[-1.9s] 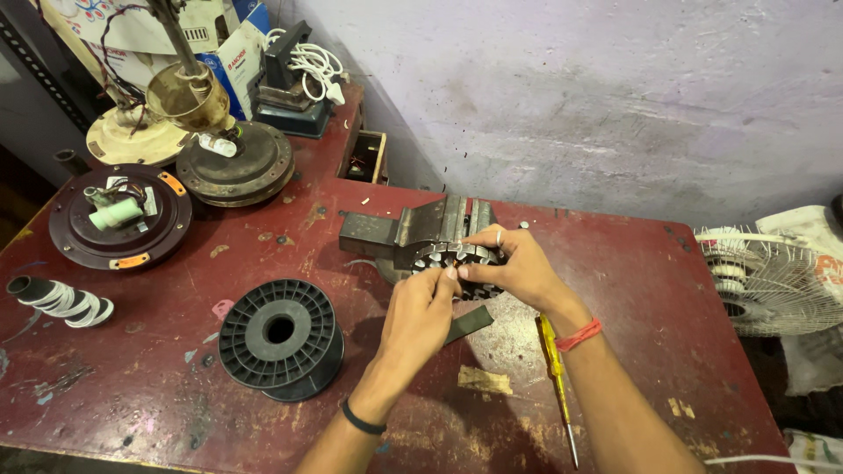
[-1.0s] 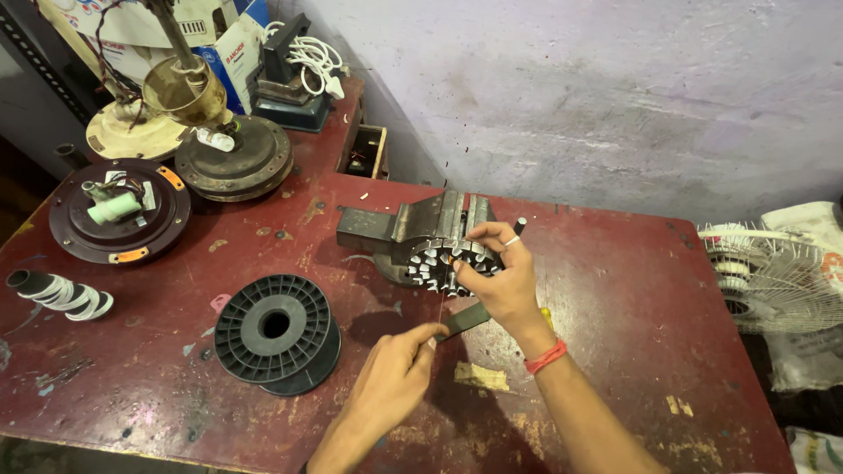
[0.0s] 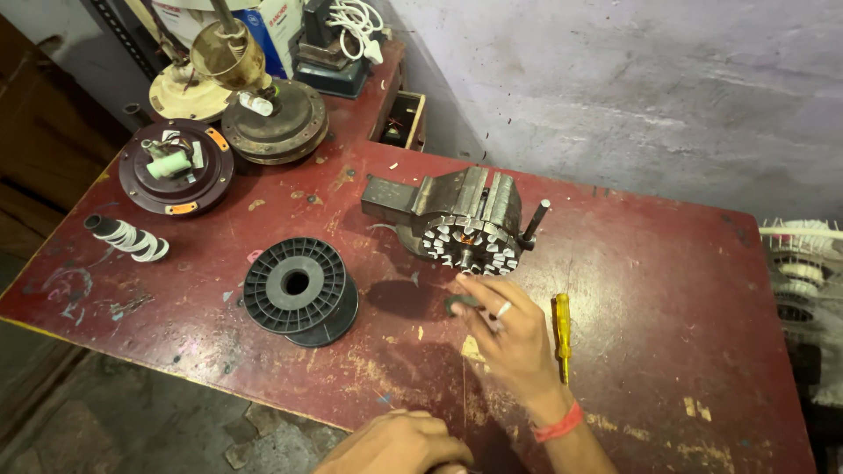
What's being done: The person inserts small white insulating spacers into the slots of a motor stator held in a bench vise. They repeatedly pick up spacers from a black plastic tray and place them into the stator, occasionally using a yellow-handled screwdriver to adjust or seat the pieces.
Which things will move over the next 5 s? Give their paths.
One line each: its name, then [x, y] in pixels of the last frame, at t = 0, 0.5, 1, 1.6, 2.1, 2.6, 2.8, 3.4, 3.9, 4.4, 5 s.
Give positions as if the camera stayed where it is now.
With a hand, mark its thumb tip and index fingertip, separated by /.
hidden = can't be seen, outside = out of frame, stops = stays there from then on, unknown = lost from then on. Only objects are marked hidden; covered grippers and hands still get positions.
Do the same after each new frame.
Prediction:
left hand: outside/[463, 461] [435, 306]/[448, 294] [418, 248]/[433, 246] [438, 222]/[448, 245] [446, 246]/[454, 270] [442, 269]/[446, 292] [443, 280]/[444, 303] [433, 299]/[448, 304] [419, 327]/[435, 326] [415, 346]/[437, 342] [417, 421]/[436, 409]
right hand: [457, 311]/[459, 280] [474, 276]/[477, 267] [485, 231]/[494, 226] [489, 217]/[487, 208] [496, 218]/[483, 213] [482, 239]/[480, 223] [480, 244]/[482, 222] [474, 256]/[483, 231] [475, 255]/[486, 220] [472, 247]/[488, 215] [468, 276]/[463, 248]

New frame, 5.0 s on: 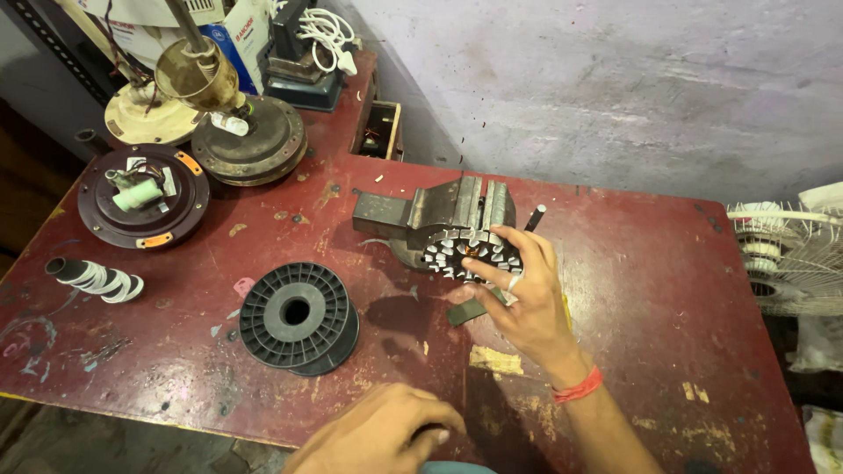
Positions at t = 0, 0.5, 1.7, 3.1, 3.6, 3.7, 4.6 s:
left hand: [435, 443]/[453, 428] [483, 336]/[468, 343] [490, 242]/[481, 257] [462, 259]/[458, 270] [456, 288]/[456, 298] [449, 296]/[456, 302] [417, 311]/[412, 256]
right hand: [473, 289]/[467, 262] [462, 291]/[470, 256] [491, 258]/[490, 232] [479, 265]/[477, 229] [480, 269]/[485, 240] [479, 269]/[485, 239] [562, 316]/[584, 272]

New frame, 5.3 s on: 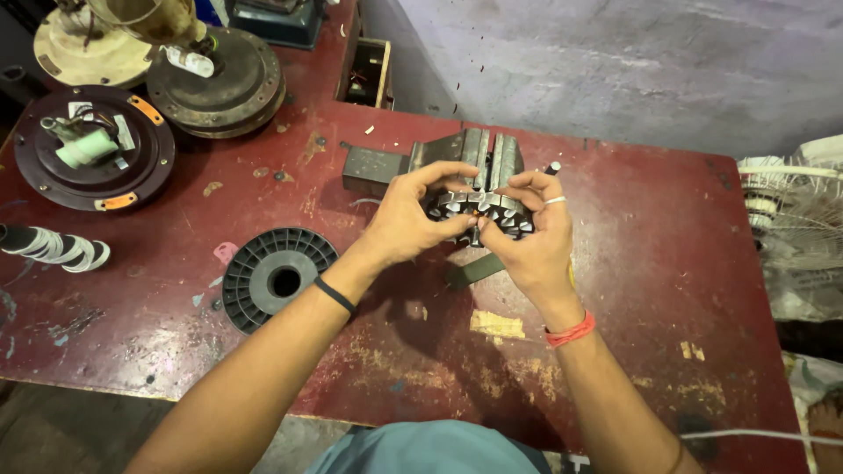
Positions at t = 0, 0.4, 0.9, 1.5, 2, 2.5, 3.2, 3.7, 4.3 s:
yellow-handled screwdriver: [573, 276] [573, 276] [573, 276] [574, 314] [674, 201] [618, 195] [570, 172] [526, 139] [538, 126]
left hand: [472, 222]/[475, 174] [472, 222]/[467, 170] [478, 219]/[462, 182] [481, 221]/[461, 179] [478, 225]/[465, 179] [481, 217]/[456, 173] [481, 216]/[456, 175] [486, 221]/[467, 171] [486, 221]/[460, 177]
right hand: [482, 221]/[514, 182] [490, 218]/[526, 179] [484, 218]/[522, 191] [570, 317]/[594, 305] [646, 232]/[656, 211] [573, 202]/[602, 184] [527, 181]/[530, 179] [501, 172]/[507, 153] [514, 161]/[520, 124]

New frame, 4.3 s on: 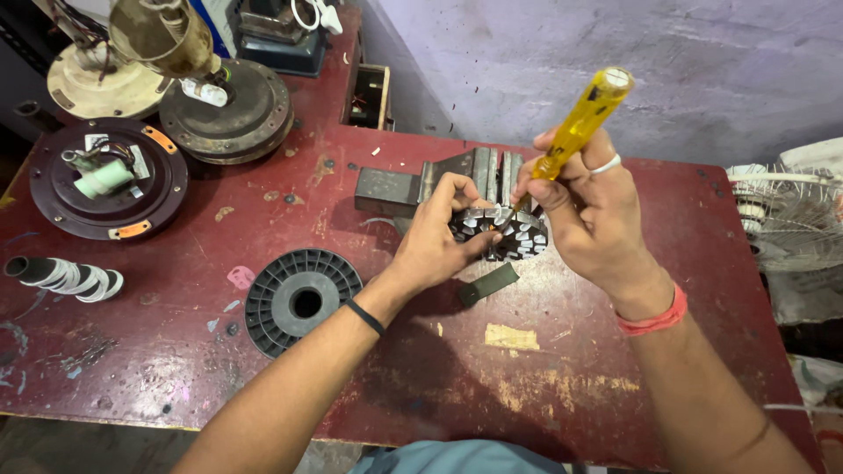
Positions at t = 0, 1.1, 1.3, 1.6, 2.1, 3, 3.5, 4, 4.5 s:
yellow-handled screwdriver: [560, 149] [656, 182] [647, 209] [631, 210] [642, 263] [601, 282] [631, 262] [636, 317] [627, 324]
left hand: [500, 237]/[473, 196] [494, 239]/[476, 190] [494, 238]/[475, 190] [492, 237]/[475, 189] [488, 233]/[479, 190] [483, 230]/[478, 191] [493, 235]/[477, 193] stops
right hand: [531, 180]/[536, 146] [605, 195]/[643, 164] [598, 216]/[649, 198] [577, 221]/[619, 222] [595, 253]/[648, 242] [556, 262]/[591, 255] [585, 253]/[620, 242] [600, 299]/[639, 294] [585, 304]/[620, 296]

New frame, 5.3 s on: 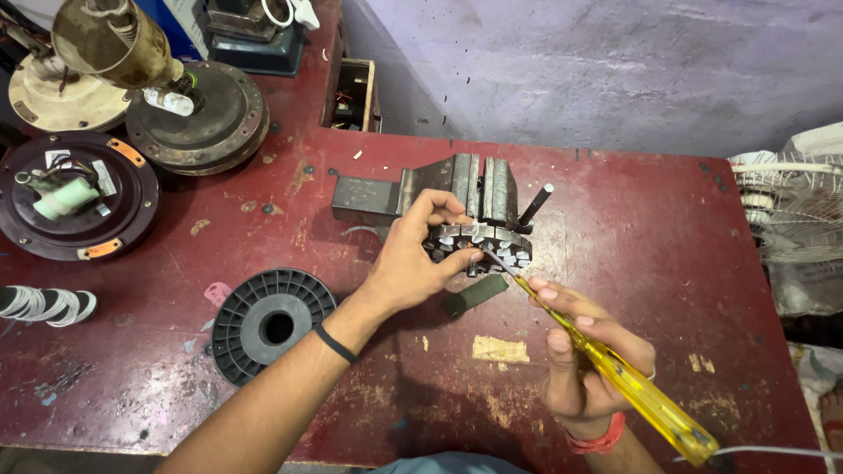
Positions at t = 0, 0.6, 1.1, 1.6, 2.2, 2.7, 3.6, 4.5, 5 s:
yellow-handled screwdriver: [599, 354] [606, 345] [594, 362] [636, 437] [628, 470] [633, 473] [581, 315] [653, 423] [653, 423]
black spool of copper wire: [274, 328] [274, 328] [274, 328] [274, 328] [274, 328] [274, 328] [274, 328] [274, 328] [298, 309]
left hand: [478, 255]/[456, 210] [475, 255]/[458, 208] [476, 249]/[453, 211] [476, 249]/[459, 213] [477, 255]/[474, 199] [481, 252]/[470, 201] [470, 311]/[478, 301] [401, 404]/[401, 329] [287, 306]/[237, 273]
right hand: [559, 331]/[591, 321] [562, 321]/[592, 316] [537, 326]/[555, 324] [534, 330]/[538, 329] [527, 341]/[527, 340] [524, 333]/[526, 333] [562, 307]/[567, 309] [456, 380]/[470, 369] [484, 386]/[496, 383]

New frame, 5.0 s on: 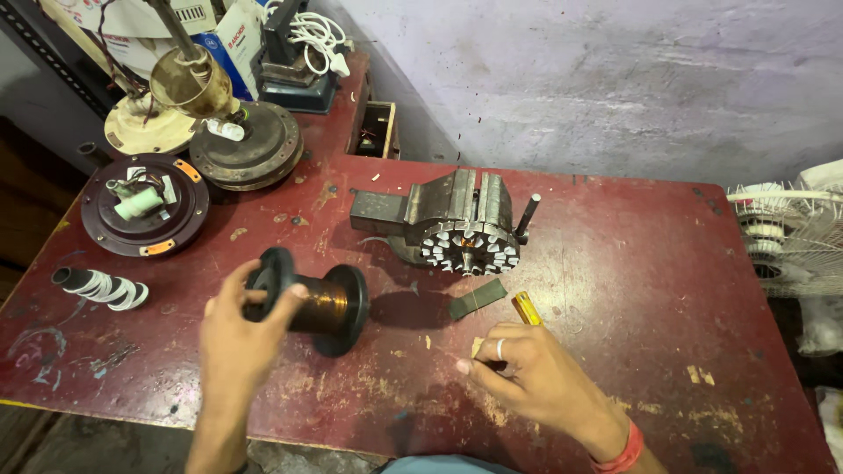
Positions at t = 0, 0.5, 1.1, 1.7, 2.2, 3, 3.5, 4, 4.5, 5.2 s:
black spool of copper wire: [308, 302] [253, 323] [272, 308] [264, 311] stops
left hand: [298, 296]/[260, 268] [237, 312]/[219, 274] [323, 315]/[277, 273] [466, 265]/[482, 271] [487, 321]/[490, 323] [459, 222]/[460, 246] [455, 246]/[462, 259] [451, 267]/[458, 263] [455, 276]/[463, 274] [442, 297]/[454, 289]
right hand: [465, 370]/[478, 370] [536, 319]/[546, 322] [511, 384]/[520, 381] [450, 408]/[458, 398] [477, 280]/[472, 255] [486, 248]/[482, 216] [476, 251]/[471, 223] [470, 259]/[466, 229] [478, 259]/[476, 235] [478, 257]/[479, 224]

